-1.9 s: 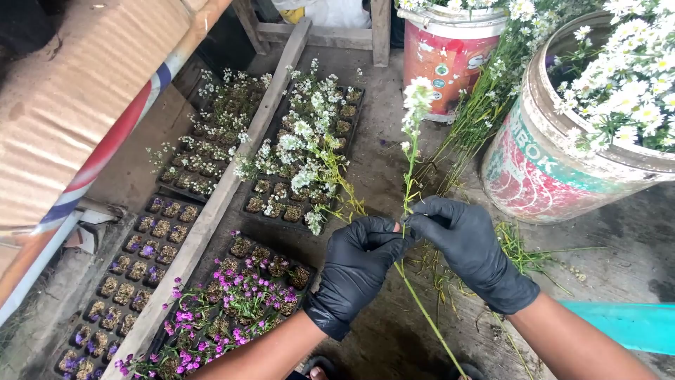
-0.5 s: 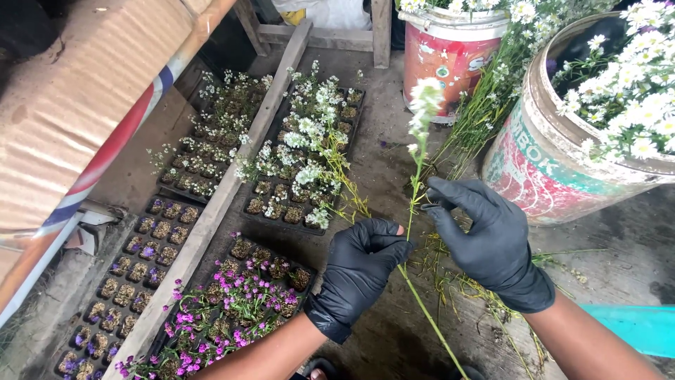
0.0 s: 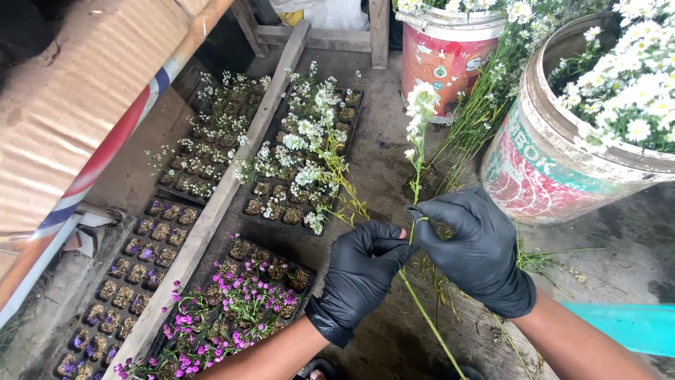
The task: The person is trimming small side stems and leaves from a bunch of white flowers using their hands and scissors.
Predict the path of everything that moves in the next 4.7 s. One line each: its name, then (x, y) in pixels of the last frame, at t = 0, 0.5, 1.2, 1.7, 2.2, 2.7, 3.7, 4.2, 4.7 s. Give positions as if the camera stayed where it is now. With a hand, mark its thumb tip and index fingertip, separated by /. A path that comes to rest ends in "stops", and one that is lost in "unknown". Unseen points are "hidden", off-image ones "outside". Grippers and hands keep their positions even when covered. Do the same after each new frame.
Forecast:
right hand: (427, 207)/(424, 205) (441, 216)/(439, 217) (431, 203)/(432, 182) (420, 219)/(422, 214) (428, 214)/(428, 209) (433, 212)/(415, 210) (417, 227)/(415, 224) (421, 216)/(416, 212) (421, 238)/(417, 236)

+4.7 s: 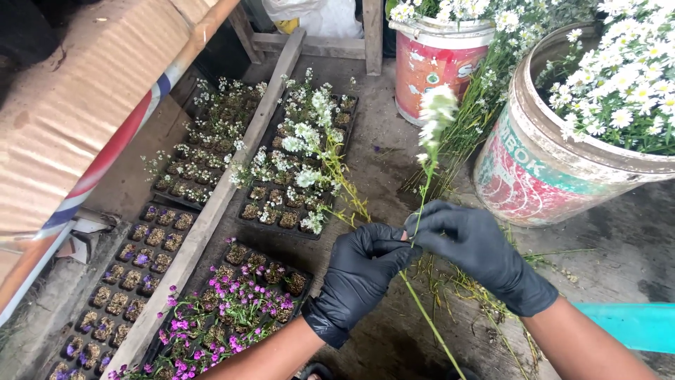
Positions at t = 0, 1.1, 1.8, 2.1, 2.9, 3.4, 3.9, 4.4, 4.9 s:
left hand: (416, 251)/(407, 241) (416, 251)/(412, 242) (418, 250)/(415, 241) (415, 254)/(419, 240) (423, 257)/(413, 241) (424, 258)/(419, 246) (426, 261)/(418, 245) (423, 256)/(418, 239) (409, 255)/(401, 216)
right hand: (416, 238)/(412, 237) (408, 239)/(404, 233) (405, 240)/(408, 241) (393, 245)/(399, 240) (441, 218)/(425, 207) (435, 226)/(412, 218) (440, 228)/(417, 224) (427, 238)/(408, 240) (404, 264)/(393, 249)

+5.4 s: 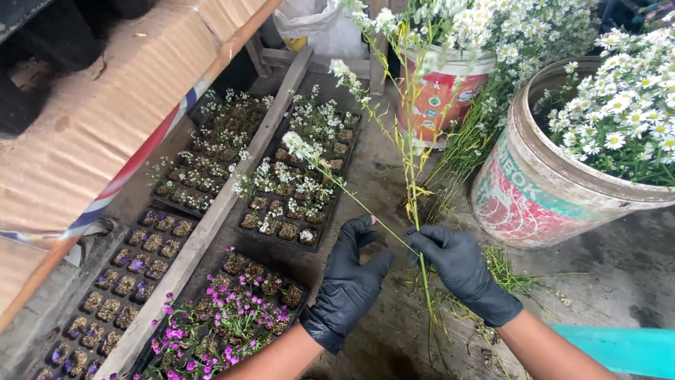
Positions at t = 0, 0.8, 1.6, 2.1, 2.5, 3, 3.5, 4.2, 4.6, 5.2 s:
branched stem of white flowers: (409, 169) (413, 146) (381, 145) (372, 137) (368, 134) (382, 135) (365, 135) (377, 137) (379, 136) (374, 130)
left hand: (387, 252)/(375, 223) (380, 235)/(373, 236) (391, 225)/(386, 214) (367, 214)/(370, 211) (370, 214)/(372, 214) (369, 218)/(378, 214) (372, 218)/(373, 218) (378, 227)/(376, 221) (380, 231)/(378, 224) (372, 224)/(370, 218)
right hand: (412, 238)/(408, 235) (410, 227)/(412, 214) (386, 231)/(385, 228) (377, 234)/(373, 221) (396, 186)/(395, 194) (382, 191)/(394, 200) (393, 228)/(391, 226) (387, 220)/(386, 217) (391, 228)/(393, 235) (408, 209)/(413, 187)

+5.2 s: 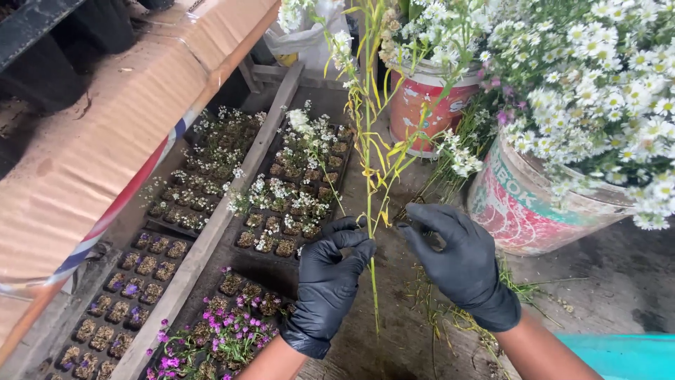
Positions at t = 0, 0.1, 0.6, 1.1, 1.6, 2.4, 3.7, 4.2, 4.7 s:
branched stem of white flowers: (369, 150) (373, 149) (393, 150) (397, 150) (396, 150) (399, 149) (429, 152) (428, 152) (418, 148)
right hand: (407, 228)/(411, 206) (406, 224)/(410, 207) (401, 221)/(393, 212) (389, 235)/(387, 231) (398, 223)/(405, 199) (412, 241)/(405, 237) (395, 239)/(393, 237) (387, 245)/(383, 257) (430, 214)/(423, 203)

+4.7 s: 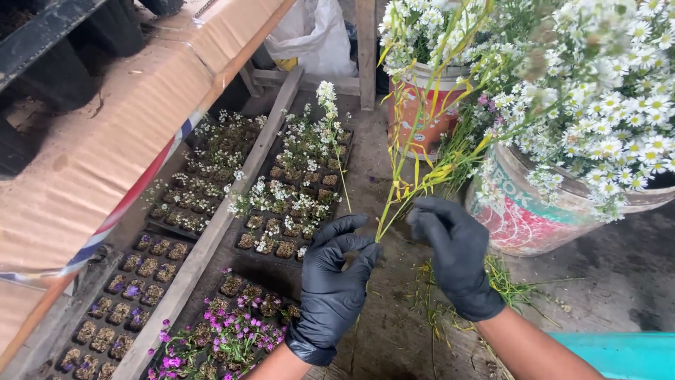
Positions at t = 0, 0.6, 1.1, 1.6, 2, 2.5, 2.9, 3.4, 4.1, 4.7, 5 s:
branched stem of white flowers: (413, 148) (421, 148) (421, 145) (420, 145) (422, 144) (413, 145) (402, 139) (418, 138) (421, 135) (432, 136) (431, 136)
right hand: (425, 212)/(418, 201) (412, 203)/(412, 205) (398, 230)/(393, 230) (432, 194)/(430, 184) (427, 196)/(417, 202) (429, 236)/(440, 252) (436, 243)/(438, 238) (475, 162)/(475, 137) (434, 193)/(432, 190) (436, 203)/(436, 192) (440, 188)/(441, 189)

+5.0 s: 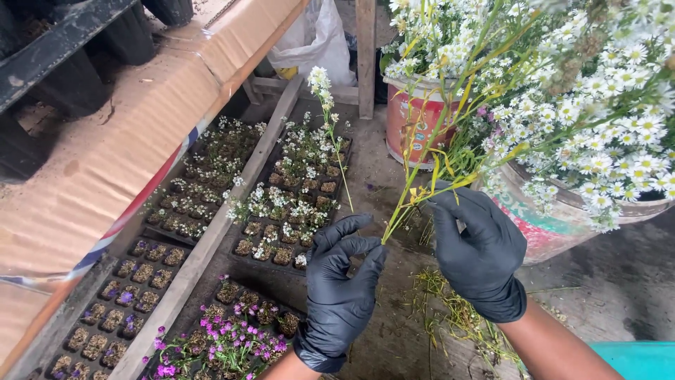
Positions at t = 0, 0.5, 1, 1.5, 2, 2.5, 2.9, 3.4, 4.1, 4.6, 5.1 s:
branched stem of white flowers: (428, 146) (431, 146) (430, 145) (431, 145) (431, 143) (433, 143) (430, 143) (417, 141) (413, 137) (407, 125) (397, 101)
left hand: (379, 248)/(378, 247) (381, 249)/(379, 249) (377, 248)/(379, 243) (379, 250)/(379, 248) (378, 250)/(379, 249) (379, 252)/(380, 247) (378, 251)/(378, 249) (371, 248)/(372, 247) (369, 248)/(369, 246) (369, 244)/(369, 241) (371, 231)/(367, 234)
right hand: (437, 197)/(438, 198) (430, 207)/(428, 207) (429, 197)/(445, 195) (443, 192)/(456, 194) (422, 213)/(431, 210) (434, 174)/(433, 201) (440, 179)/(436, 202) (410, 237)/(406, 246) (399, 273)/(399, 276) (417, 218)/(415, 202) (375, 204)/(378, 198)

